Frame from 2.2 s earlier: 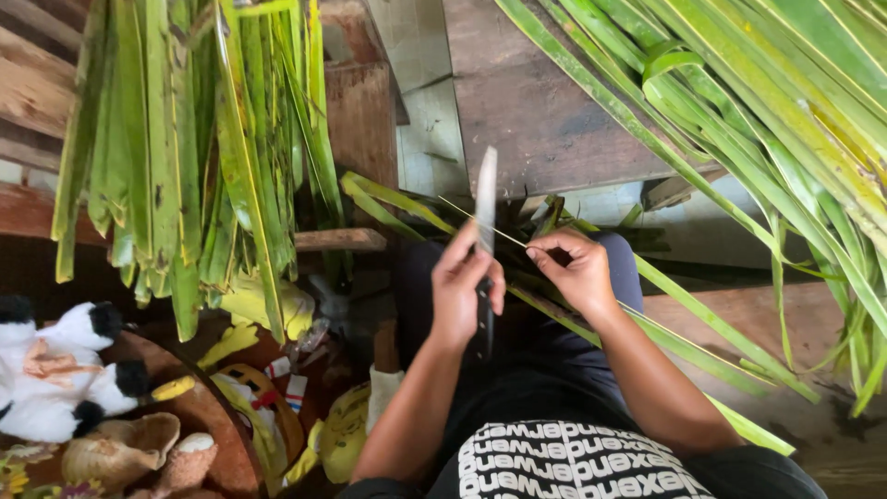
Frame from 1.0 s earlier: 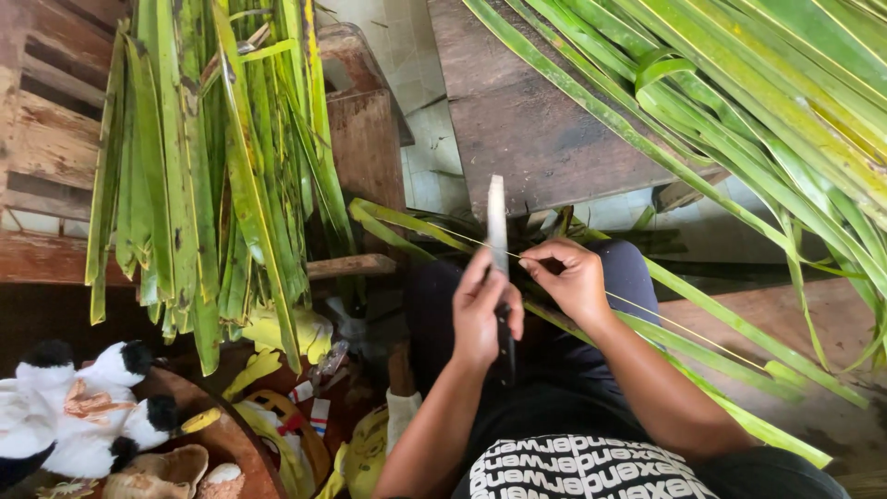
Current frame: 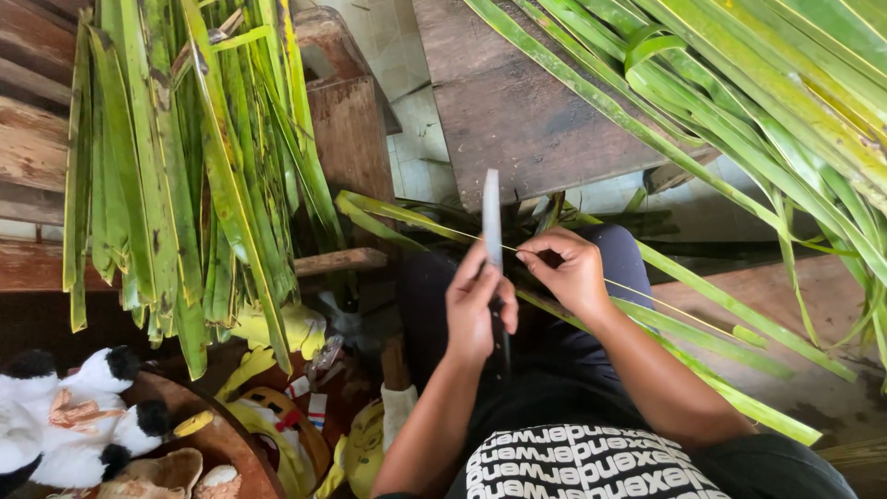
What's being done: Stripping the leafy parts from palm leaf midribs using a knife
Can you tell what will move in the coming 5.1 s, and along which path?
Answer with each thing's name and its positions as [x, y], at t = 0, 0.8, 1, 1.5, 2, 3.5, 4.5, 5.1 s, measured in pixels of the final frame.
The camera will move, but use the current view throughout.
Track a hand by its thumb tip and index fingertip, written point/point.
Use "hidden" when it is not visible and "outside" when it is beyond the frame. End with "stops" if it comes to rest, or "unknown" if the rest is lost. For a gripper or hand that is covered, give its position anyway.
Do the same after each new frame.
black-handled knife: [493, 269] [464, 256] [505, 269] [504, 267] [470, 262] [483, 259] [508, 271] [459, 257]
palm leaf midrib with leafy remnant: [582, 274] [540, 260] [530, 257] [526, 255] [529, 254] [484, 240] [447, 223] [448, 233]
left hand: [490, 267]/[484, 232] [462, 258]/[452, 227] [504, 271]/[497, 236] [502, 268]/[496, 233] [466, 257]/[458, 229] [479, 262]/[470, 230] [508, 273]/[504, 236] [456, 262]/[444, 228]

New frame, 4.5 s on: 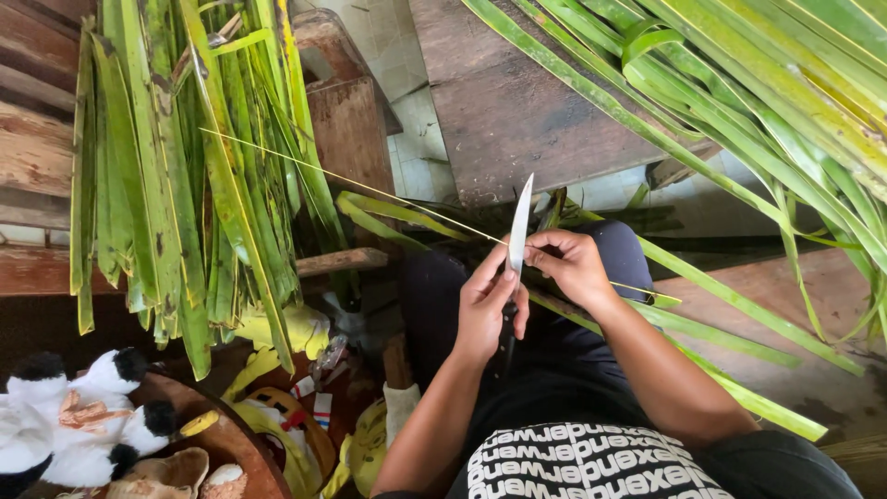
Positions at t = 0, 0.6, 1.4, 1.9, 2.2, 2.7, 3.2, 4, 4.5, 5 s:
black-handled knife: [513, 269] [463, 256] [477, 259] [504, 266] [472, 259] [504, 267] [507, 265] [510, 269] [492, 264] [435, 257]
palm leaf midrib with leafy remnant: [450, 222] [452, 232] [441, 220] [439, 218] [439, 219] [426, 207] stops
left hand: [512, 272]/[508, 234] [461, 260]/[447, 227] [474, 262]/[462, 228] [502, 269]/[498, 235] [470, 263]/[447, 229] [502, 272]/[490, 235] [503, 273]/[499, 237] [510, 271]/[507, 235] [489, 268]/[482, 233] [432, 258]/[412, 229]

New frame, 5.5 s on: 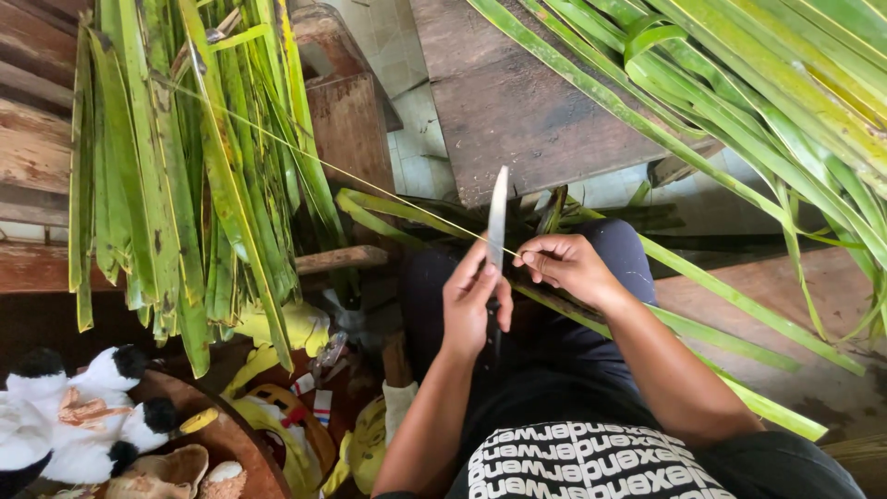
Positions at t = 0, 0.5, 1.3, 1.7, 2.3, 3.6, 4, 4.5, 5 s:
black-handled knife: [495, 263] [484, 258] [467, 252] [485, 260] [507, 268] [507, 269] [457, 254] [489, 263] [498, 266]
palm leaf midrib with leafy remnant: [423, 211] [421, 208] [365, 193] [382, 202] [384, 200] [383, 175] [382, 211] [380, 193] [379, 187]
left hand: [490, 267]/[487, 227] [480, 262]/[472, 224] [465, 259]/[455, 224] [481, 264]/[474, 230] [506, 272]/[494, 233] [505, 272]/[497, 235] [456, 256]/[444, 228] [487, 263]/[477, 226] [496, 269]/[492, 232]

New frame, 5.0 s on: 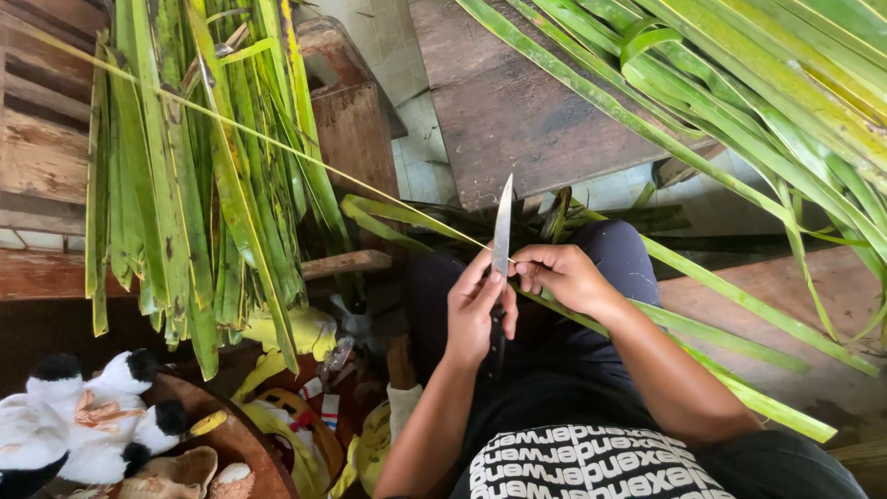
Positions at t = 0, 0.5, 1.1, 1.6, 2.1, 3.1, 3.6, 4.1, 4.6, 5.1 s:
black-handled knife: [499, 269] [501, 271] [447, 260] [470, 264] [515, 282] [521, 281] [517, 283] [512, 278] [516, 275] [503, 258]
palm leaf midrib with leafy remnant: [381, 193] [379, 188] [379, 200] [361, 217] [366, 159] [370, 155] [377, 154] [361, 173] [369, 164] [389, 148]
left hand: [497, 272]/[493, 236] [496, 278]/[491, 240] [445, 259]/[431, 226] [469, 271]/[456, 237] [511, 289]/[500, 244] [510, 295]/[513, 255] [505, 298]/[512, 263] [498, 298]/[506, 266] [505, 288]/[512, 260] [498, 271]/[507, 248]
right hand: [519, 268]/[509, 270] [517, 272]/[512, 267] [520, 272]/[514, 267] [525, 271]/[522, 271] [522, 265]/[525, 274] [527, 262]/[525, 266] [526, 263]/[523, 270] [524, 269]/[531, 280] [519, 270]/[529, 288] [518, 270]/[530, 294]

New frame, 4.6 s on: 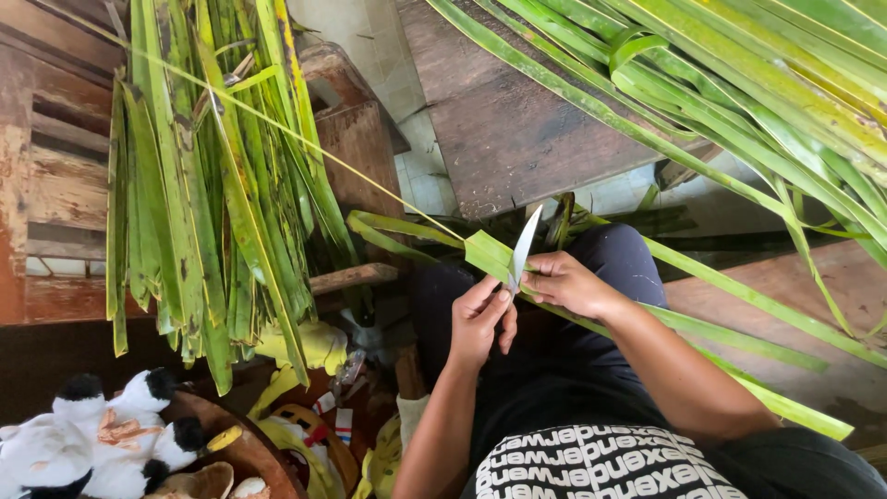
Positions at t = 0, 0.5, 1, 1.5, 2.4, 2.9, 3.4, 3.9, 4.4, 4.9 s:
black-handled knife: [514, 281] [500, 265] [506, 260] [490, 259] [489, 261] [508, 273] [518, 286] [521, 289] [510, 286] [510, 277]
palm leaf midrib with leafy remnant: [367, 180] [386, 165] [398, 148] [394, 166] [397, 165] [384, 172] [364, 218] [358, 255] [358, 245] [363, 217]
left hand: [504, 294]/[510, 266] [496, 278]/[504, 255] [500, 280]/[494, 242] [487, 274]/[481, 240] [487, 269]/[479, 236] [504, 280]/[491, 240] [513, 294]/[510, 253] [516, 296]/[514, 261] [505, 282]/[510, 255] [505, 278]/[510, 248]
right hand: [517, 276]/[527, 294] [516, 276]/[528, 299] [521, 264]/[515, 263] [520, 273]/[510, 272] [521, 279]/[510, 275] [529, 270]/[521, 268] [535, 265]/[531, 270] [540, 264]/[532, 266] [532, 266]/[525, 264] [527, 266]/[525, 267]

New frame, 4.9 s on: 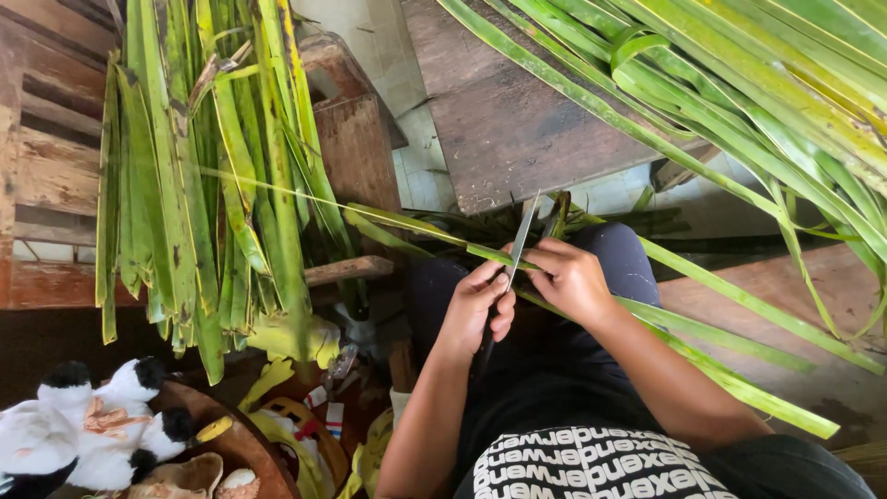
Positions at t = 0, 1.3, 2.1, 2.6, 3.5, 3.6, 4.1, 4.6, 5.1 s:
black-handled knife: [509, 277] [515, 256] [486, 240] [524, 267] [489, 249] [487, 249] [519, 269] [492, 255] [499, 258]
palm leaf midrib with leafy remnant: [363, 212] [401, 152] [397, 155] [407, 164] [384, 174] [385, 174] [414, 163] [391, 177] [402, 168]
left hand: [504, 278]/[509, 248] [511, 261]/[511, 232] [483, 243]/[475, 213] [522, 271]/[519, 236] [487, 252]/[481, 225] [484, 249]/[476, 223] [520, 270]/[506, 230] [493, 258]/[486, 227] [498, 259]/[489, 227]
right hand: [526, 266]/[524, 267] [532, 265]/[527, 256] [532, 269]/[526, 259] [538, 261]/[534, 251] [530, 266]/[522, 257] stops

